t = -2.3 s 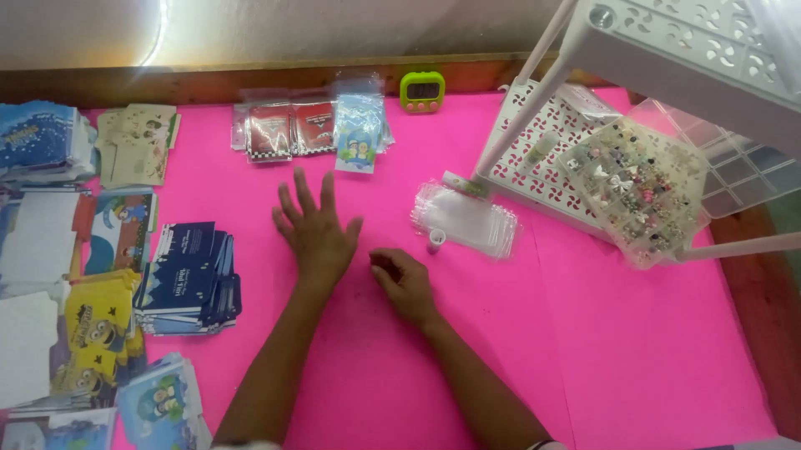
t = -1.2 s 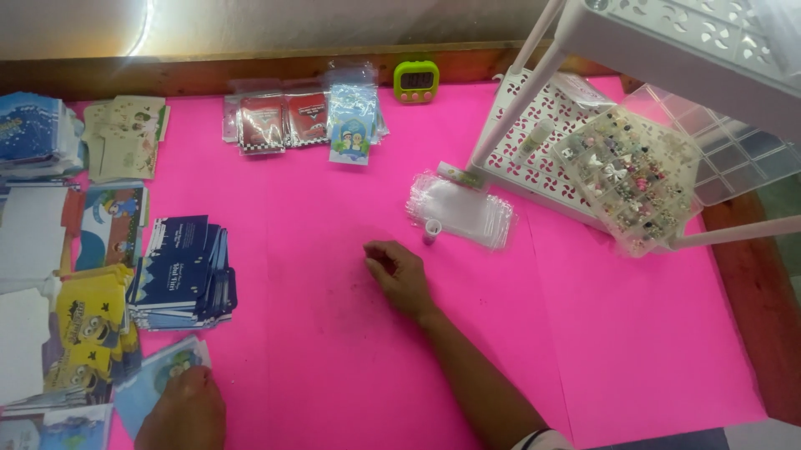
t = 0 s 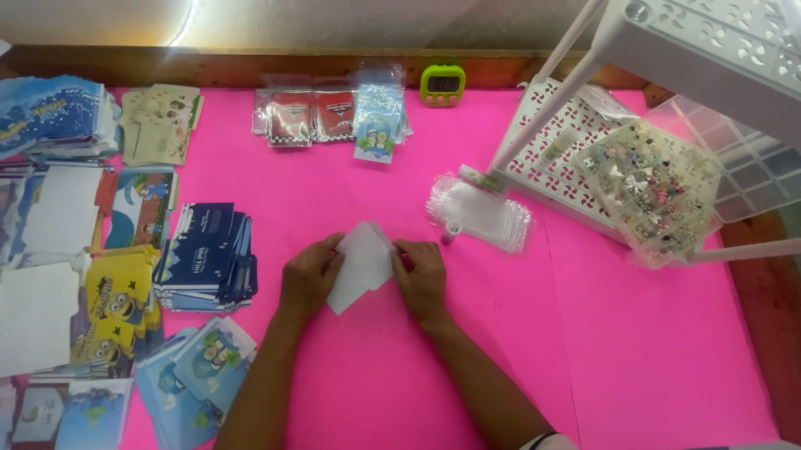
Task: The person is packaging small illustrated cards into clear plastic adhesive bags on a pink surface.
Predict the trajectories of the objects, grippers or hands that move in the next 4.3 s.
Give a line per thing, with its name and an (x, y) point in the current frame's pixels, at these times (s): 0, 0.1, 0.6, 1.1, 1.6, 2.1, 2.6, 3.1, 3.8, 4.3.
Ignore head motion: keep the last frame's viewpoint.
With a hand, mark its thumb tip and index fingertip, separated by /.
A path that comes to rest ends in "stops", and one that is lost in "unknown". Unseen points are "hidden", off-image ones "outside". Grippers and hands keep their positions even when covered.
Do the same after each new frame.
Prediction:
light blue illustrated card envelope: (360, 266) (361, 262) (379, 241) (376, 251) (378, 251) (380, 251) (386, 256) stops
purple and white glue stick: (451, 231) (451, 231) (450, 232) (439, 241) (426, 231) (424, 224) (427, 213) (440, 214) (430, 225) (416, 230)
left hand: (338, 254)/(340, 237) (342, 247)/(344, 230) (357, 228)/(364, 214) (361, 237)/(369, 232) (368, 242)/(370, 232) (369, 244)/(372, 232) (381, 243)/(382, 235) stops
right hand: (395, 254)/(395, 245) (395, 255)/(392, 246) (443, 240)/(472, 221) (442, 239)/(445, 221) (423, 241)/(441, 233) (431, 237)/(455, 207) (437, 233)/(461, 204) (432, 236)/(466, 203) (416, 235)/(435, 214) (409, 239)/(416, 221)

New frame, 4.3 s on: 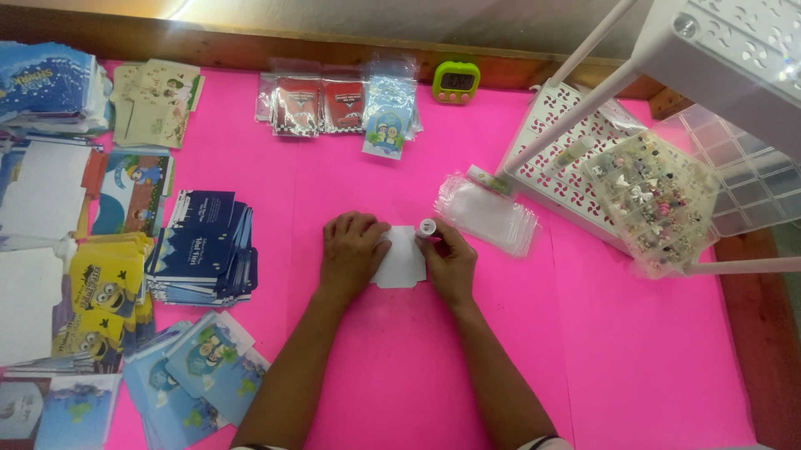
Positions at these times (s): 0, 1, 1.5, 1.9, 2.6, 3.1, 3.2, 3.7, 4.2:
purple and white glue stick: (425, 230) (429, 238) (400, 237) (391, 230) (416, 221) (462, 236) stops
left hand: (384, 240)/(385, 229) (385, 248)/(383, 212) (389, 250)/(368, 196) (391, 251)/(372, 198) (392, 255)/(391, 213) (399, 253)/(388, 226) (399, 253)/(388, 227) (398, 254)/(388, 224) (398, 253)/(399, 229)
right hand: (418, 239)/(426, 221) (412, 245)/(418, 223) (392, 244)/(396, 229) (383, 238)/(388, 222) (413, 232)/(416, 220) (449, 245)/(465, 231) (447, 247)/(460, 235) (470, 256)/(489, 249) (412, 278)/(423, 268)

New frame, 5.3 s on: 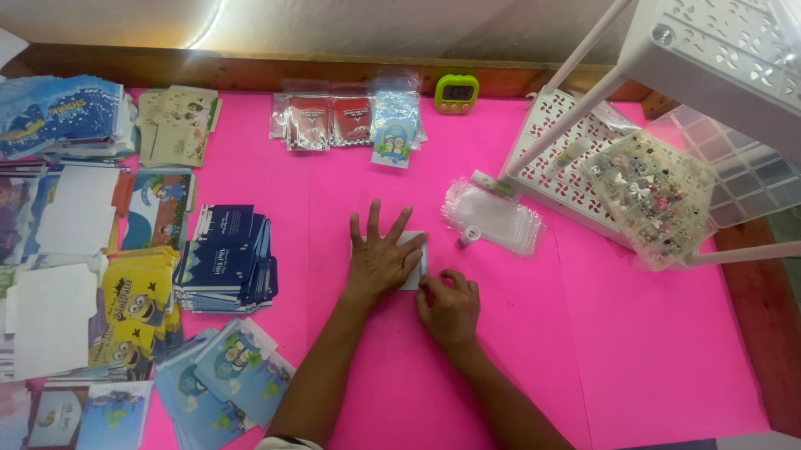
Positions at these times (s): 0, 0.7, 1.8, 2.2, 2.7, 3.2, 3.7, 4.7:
left hand: (422, 249)/(423, 237) (393, 241)/(390, 231) (402, 238)/(411, 240) (404, 240)/(409, 239) (393, 241)/(397, 240) (384, 239)/(386, 238) (394, 241)/(398, 237) (369, 238)/(361, 216)
right hand: (425, 289)/(423, 285) (425, 255)/(425, 237) (424, 251)/(425, 241) (424, 250)/(419, 239) (425, 249)/(422, 240) (424, 248)/(425, 238) (427, 248)/(412, 239) (422, 249)/(418, 241)

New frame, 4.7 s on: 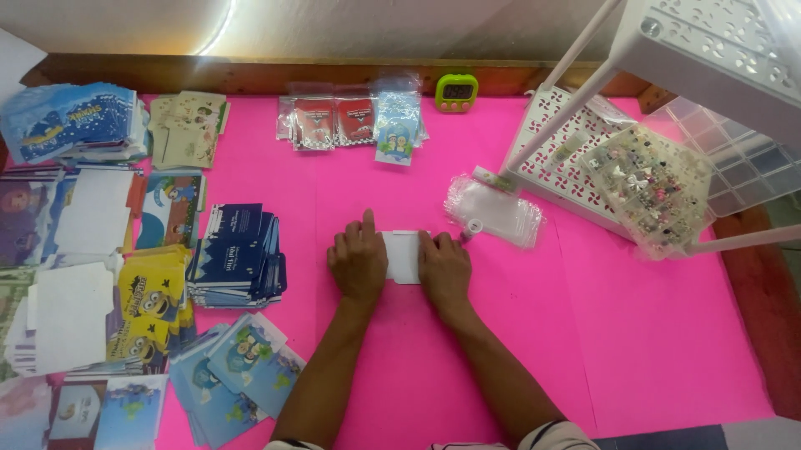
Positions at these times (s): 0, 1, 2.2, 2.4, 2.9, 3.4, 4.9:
light blue illustrated card envelope: (399, 256) (394, 255) (406, 259) (408, 251) (417, 225) (399, 225) (395, 223)
purple and white glue stick: (471, 230) (471, 230) (471, 230) (471, 230) (471, 230) (471, 230) (570, 212)
left hand: (374, 235)/(366, 213) (387, 247)/(369, 236) (404, 244)/(401, 216) (395, 239)/(394, 219) (393, 238)/(397, 244) (382, 231)/(375, 209) (379, 228)/(372, 211)
right hand: (425, 245)/(422, 237) (409, 248)/(409, 236) (424, 248)/(441, 220) (430, 246)/(444, 230) (427, 243)/(443, 219) (432, 248)/(446, 244) (552, 213)/(568, 210)

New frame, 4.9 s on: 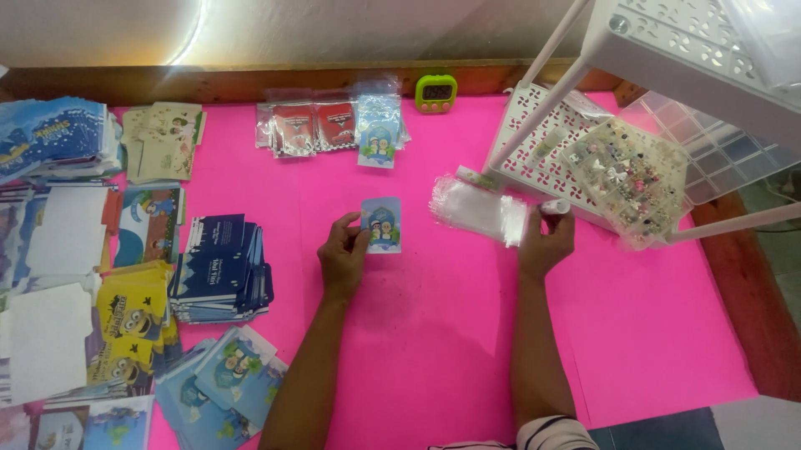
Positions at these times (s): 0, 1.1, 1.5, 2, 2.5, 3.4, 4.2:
purple and white glue stick: (553, 207) (452, 157) stops
clear plastic adhesive bag: hidden hidden (471, 204) (477, 207) (402, 242) (401, 259) (404, 265)
left hand: (365, 232)/(357, 215) (365, 230)/(358, 212) (357, 229)/(347, 207) (353, 227)/(356, 207) (387, 233)/(382, 229) (386, 235)/(386, 233) (380, 231)/(379, 235)
right hand: (536, 208)/(551, 206) (442, 171)/(456, 163) (472, 209)/(481, 206) (475, 215)/(480, 212) (409, 227)/(414, 229) (399, 241)/(398, 232) (399, 242)/(397, 236)

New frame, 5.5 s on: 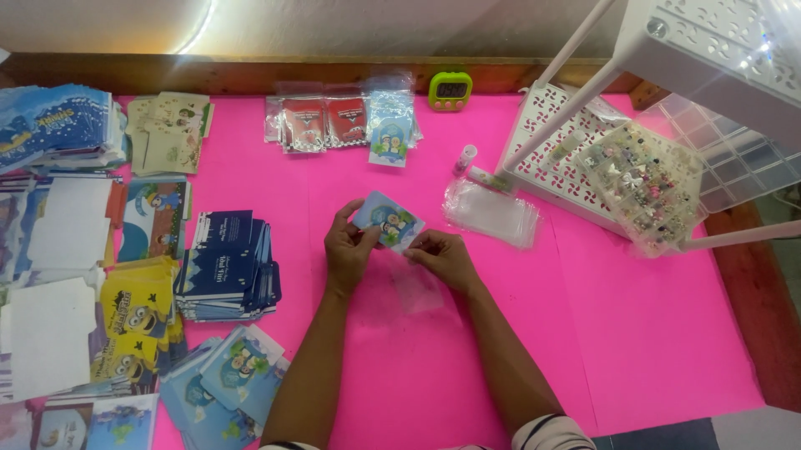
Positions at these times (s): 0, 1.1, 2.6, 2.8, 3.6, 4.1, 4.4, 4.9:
light blue illustrated card envelope: (388, 224) (404, 241) (422, 266) (421, 269) (422, 281) (410, 248) (415, 254) (400, 228)
clear plastic adhesive bag: (413, 278) (419, 270) (424, 273) (424, 274) (420, 275) (408, 242) (413, 247) (398, 224)
left hand: (375, 229)/(360, 202) (385, 240)/(390, 214) (407, 248)/(404, 237) (410, 251)/(408, 239) (411, 266)/(409, 252) (392, 232)/(392, 223) (397, 236)/(398, 230) (370, 218)/(346, 193)
right hand: (406, 255)/(409, 249) (411, 243)/(406, 243) (420, 224)/(416, 231) (422, 225)/(416, 231) (419, 225)/(416, 230) (417, 237)/(414, 223) stops

